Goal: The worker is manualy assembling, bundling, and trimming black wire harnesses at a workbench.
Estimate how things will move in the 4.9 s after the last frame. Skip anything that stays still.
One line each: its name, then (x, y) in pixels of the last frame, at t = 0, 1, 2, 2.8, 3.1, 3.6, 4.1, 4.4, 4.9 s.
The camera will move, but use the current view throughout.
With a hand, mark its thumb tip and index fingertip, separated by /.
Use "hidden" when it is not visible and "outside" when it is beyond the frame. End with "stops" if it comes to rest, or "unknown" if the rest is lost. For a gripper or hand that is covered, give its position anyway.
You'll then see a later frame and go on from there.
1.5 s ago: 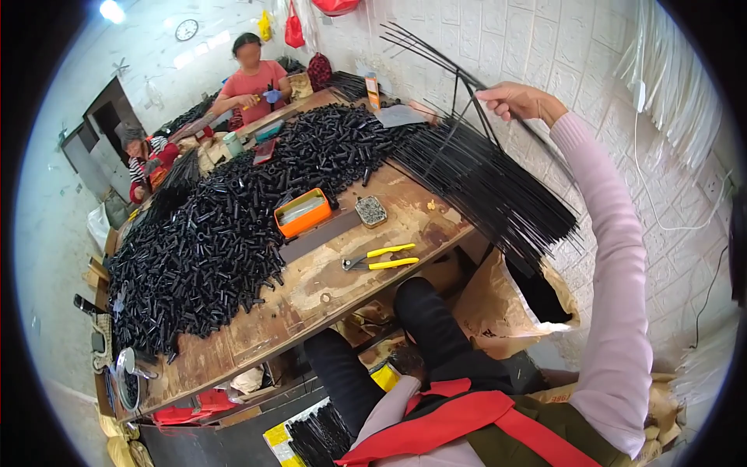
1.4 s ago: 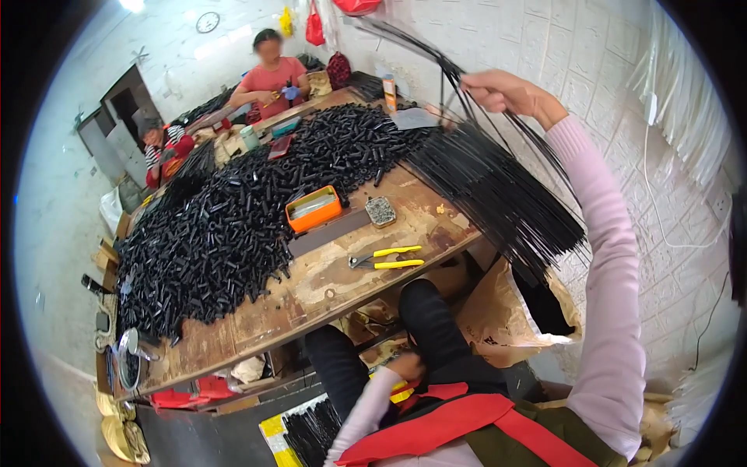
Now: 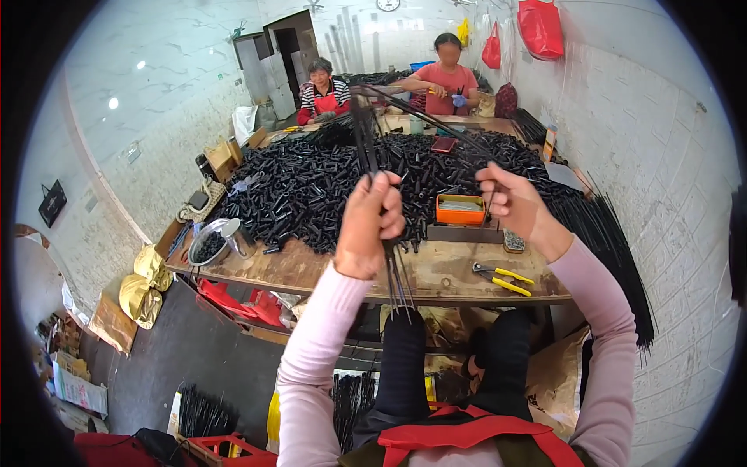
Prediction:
bundle of thin black rods: (376, 169) (460, 246) (481, 258) (491, 261) (481, 244) (455, 275) (458, 260) (466, 245) (458, 262)
left hand: (382, 174)/(394, 180) (450, 260)/(474, 263) (469, 262)/(491, 269) (479, 267)/(502, 273) (447, 243)/(481, 250) (425, 261)/(431, 254) (457, 264)/(459, 252) (460, 264)/(462, 249) (460, 274)/(465, 260)
right hand: (493, 165)/(483, 179) (473, 118)/(453, 136) (489, 217)/(462, 213) (494, 222)/(469, 223) (476, 246)/(461, 240) (450, 301)/(442, 300) (445, 303)/(441, 298) (472, 258)/(466, 253) (474, 246)/(473, 246)

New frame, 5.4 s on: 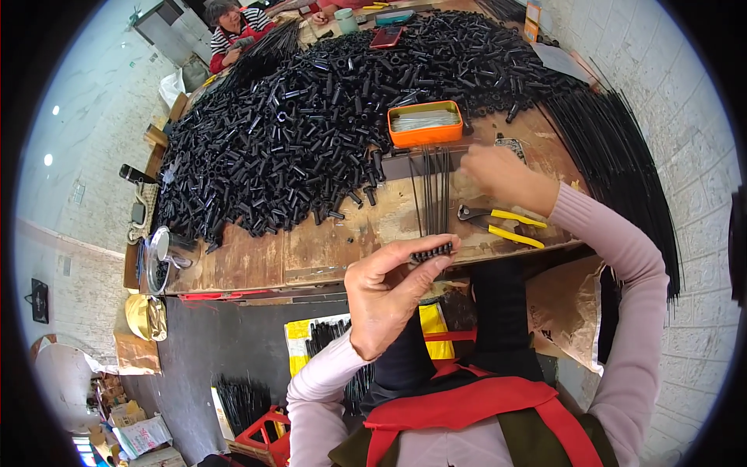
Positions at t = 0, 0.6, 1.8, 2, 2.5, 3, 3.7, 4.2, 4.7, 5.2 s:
bundle of thin black rods: (434, 216) (425, 208) (431, 260) (429, 263) (426, 264) (428, 262) (428, 261) (429, 265) (425, 265) (431, 234)
thin silver wire pin: hidden hidden (446, 206) (442, 208) (452, 212) (442, 207) (448, 211) (436, 221) (433, 212) (429, 204)
left hand: (441, 263)/(444, 238) (462, 264)/(468, 234) (430, 224)/(434, 204) (426, 222)/(432, 203) (424, 223)/(431, 204) (427, 222)/(434, 204) (429, 223)/(435, 203) (435, 230)/(439, 204) (428, 229)/(432, 203) (433, 278)/(432, 232)
right hand: (465, 173)/(466, 165) (430, 119)/(434, 120) (498, 235)/(451, 210) (499, 236)/(447, 211) (501, 239)/(469, 206) (492, 237)/(450, 208) (499, 231)/(475, 205) (482, 233)/(457, 216) (504, 230)/(473, 214) (503, 186)/(492, 171)

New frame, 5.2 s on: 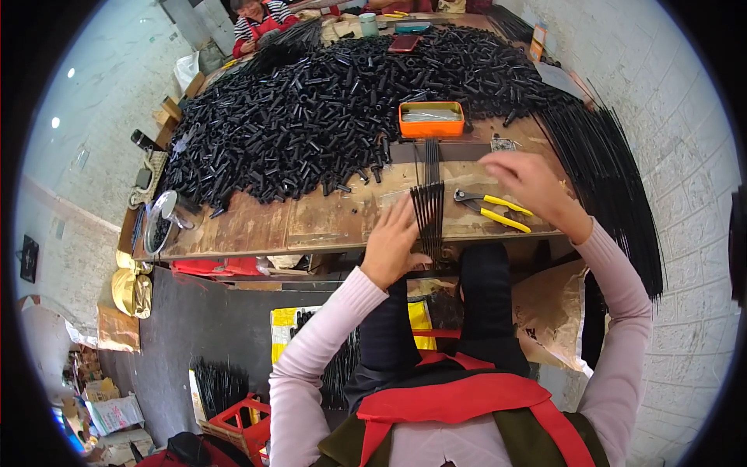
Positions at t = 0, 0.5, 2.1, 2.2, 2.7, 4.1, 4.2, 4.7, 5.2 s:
bundle of thin black rods: (430, 212) (435, 197) stops
thin silver wire pin: (430, 186) (456, 249) (410, 249) (410, 249) (412, 249) (431, 236) (432, 236) (445, 237) (432, 239)
left hand: (428, 255)/(430, 210) (437, 260)/(459, 208) (444, 255)/(453, 206) (444, 254)/(453, 206) (444, 254)/(455, 207) (446, 254)/(455, 207) (445, 255)/(454, 206) (444, 259)/(455, 206) (444, 261)/(456, 206)
right hand: (497, 168)/(488, 156) (438, 114)/(440, 115) (461, 149)/(449, 143) (461, 149)/(449, 143) (452, 147)/(442, 143) (459, 141)/(457, 137) (460, 143)/(457, 139) (457, 145)/(452, 142) (455, 142)/(452, 138)

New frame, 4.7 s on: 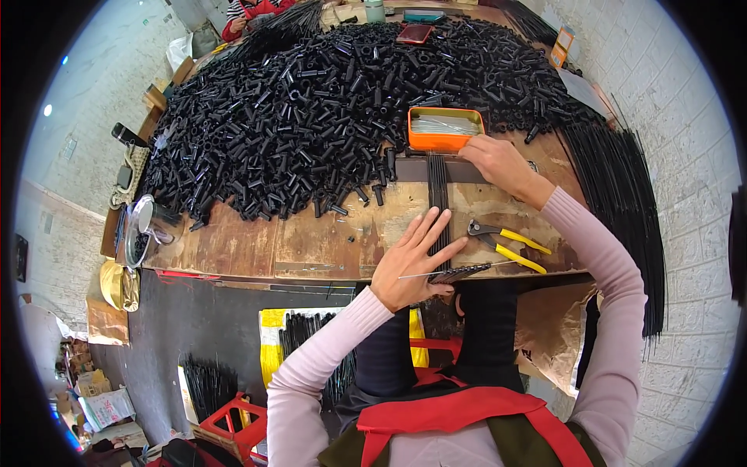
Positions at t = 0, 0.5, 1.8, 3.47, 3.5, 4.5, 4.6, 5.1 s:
bundle of thin black rods: (440, 224) (440, 222) (439, 222) (439, 267) (439, 267) (440, 267) (442, 267) (444, 257)
thin silver wire pin: (452, 270) (437, 271) (463, 268) (433, 373) (433, 373) (442, 371) (445, 370) (434, 351)
left hand: (448, 291)/(466, 237) (448, 294)/(468, 237) (448, 293)/(469, 239) (421, 277)/(461, 246) (422, 277)/(461, 245) (423, 273)/(463, 245) (425, 274)/(465, 246) (418, 288)/(447, 233)
right hand: (472, 160)/(467, 155) (470, 157)/(467, 152) (457, 159)/(453, 154) (474, 162)/(458, 155) (474, 163)/(457, 154) (455, 157)/(450, 153) (455, 157)/(449, 152) (498, 175)/(489, 141)

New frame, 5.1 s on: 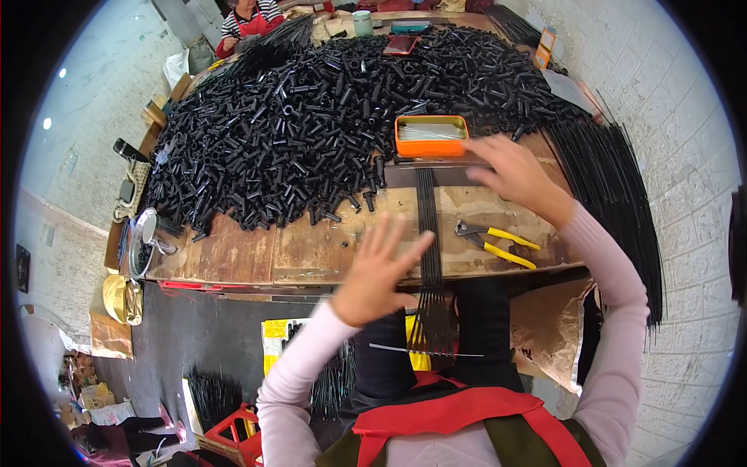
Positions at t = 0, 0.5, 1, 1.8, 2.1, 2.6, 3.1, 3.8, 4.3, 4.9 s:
bundle of thin black rods: (431, 259) (462, 192) (509, 305) (478, 311) (461, 308) (447, 312) (446, 299) (448, 301) (447, 305) (458, 378)
thin silver wire pin: (426, 351) (448, 382) (483, 430) hidden hidden (446, 287) (441, 284) (449, 279) (448, 283) (438, 305)
thin silver wire pin: (420, 167) hidden hidden hidden hidden (447, 279) (441, 278) (449, 273) (448, 277) (437, 301)
black plastic sleeve: hidden hidden hidden hidden hidden hidden hidden hidden (360, 201) (366, 248)
left hand: (408, 291)/(431, 236) (436, 196)/(442, 184) (497, 344)/(491, 361) (469, 333)/(472, 314) (439, 375)/(449, 351) (409, 364)/(418, 339) (367, 112)/(360, 106) (324, 216)/(315, 201) (359, 210)/(364, 204) (518, 357)/(523, 341)
right hand: (478, 177)/(468, 144) (452, 255)/(439, 246) (571, 241)/(520, 177) (516, 312)/(491, 309) (457, 325)/(444, 329) (444, 311)/(437, 301) (433, 307)/(434, 300) (437, 303)/(436, 295) (434, 309)/(434, 301) (447, 323)/(427, 322)

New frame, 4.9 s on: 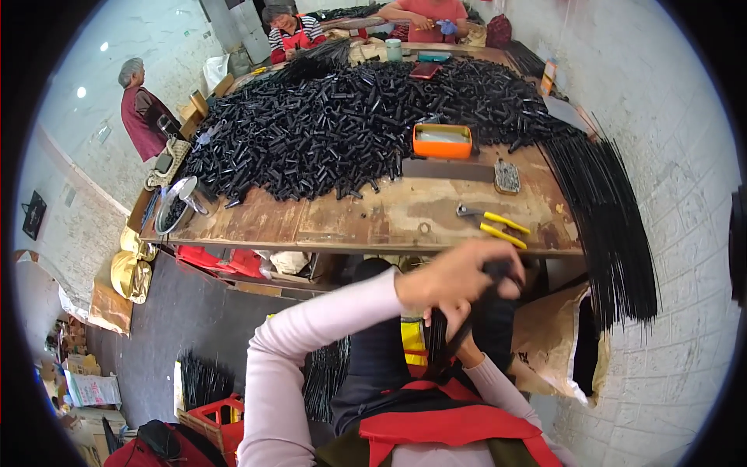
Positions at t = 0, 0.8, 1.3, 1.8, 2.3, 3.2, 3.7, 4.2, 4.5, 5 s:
bundle of thin black rods: (458, 330) (433, 388) (437, 387) (439, 383) (439, 385) (436, 381) stops
thin silver wire pin: (443, 274) (426, 302) (427, 301) stops
thin silver wire pin: (443, 269) (425, 296) (430, 294) stops
black plastic sleeve: (386, 215) (387, 272) (389, 287) (401, 288) (406, 290) stops
black plastic sleeve: hidden (365, 280) (368, 290) (381, 293) (383, 295) (381, 294) (382, 294) (383, 308) (386, 308) (380, 305)
left hand: (512, 294)/(516, 279) (378, 264)/(380, 258) (383, 283)/(391, 280) (398, 286)/(405, 285) (400, 288)/(408, 283) (402, 291)/(405, 287) (402, 291)/(405, 286) (380, 291)/(406, 285) (390, 292)/(407, 282) (408, 305)/(407, 286)
right hand: (451, 287)/(433, 287) (417, 336)/(415, 334) (420, 334)/(417, 330) (424, 332)/(422, 329) (420, 333)/(418, 328) (417, 334)/(416, 327) (418, 333)/(416, 325) (417, 330)/(416, 322) (419, 329)/(417, 320) (421, 322)/(419, 317)

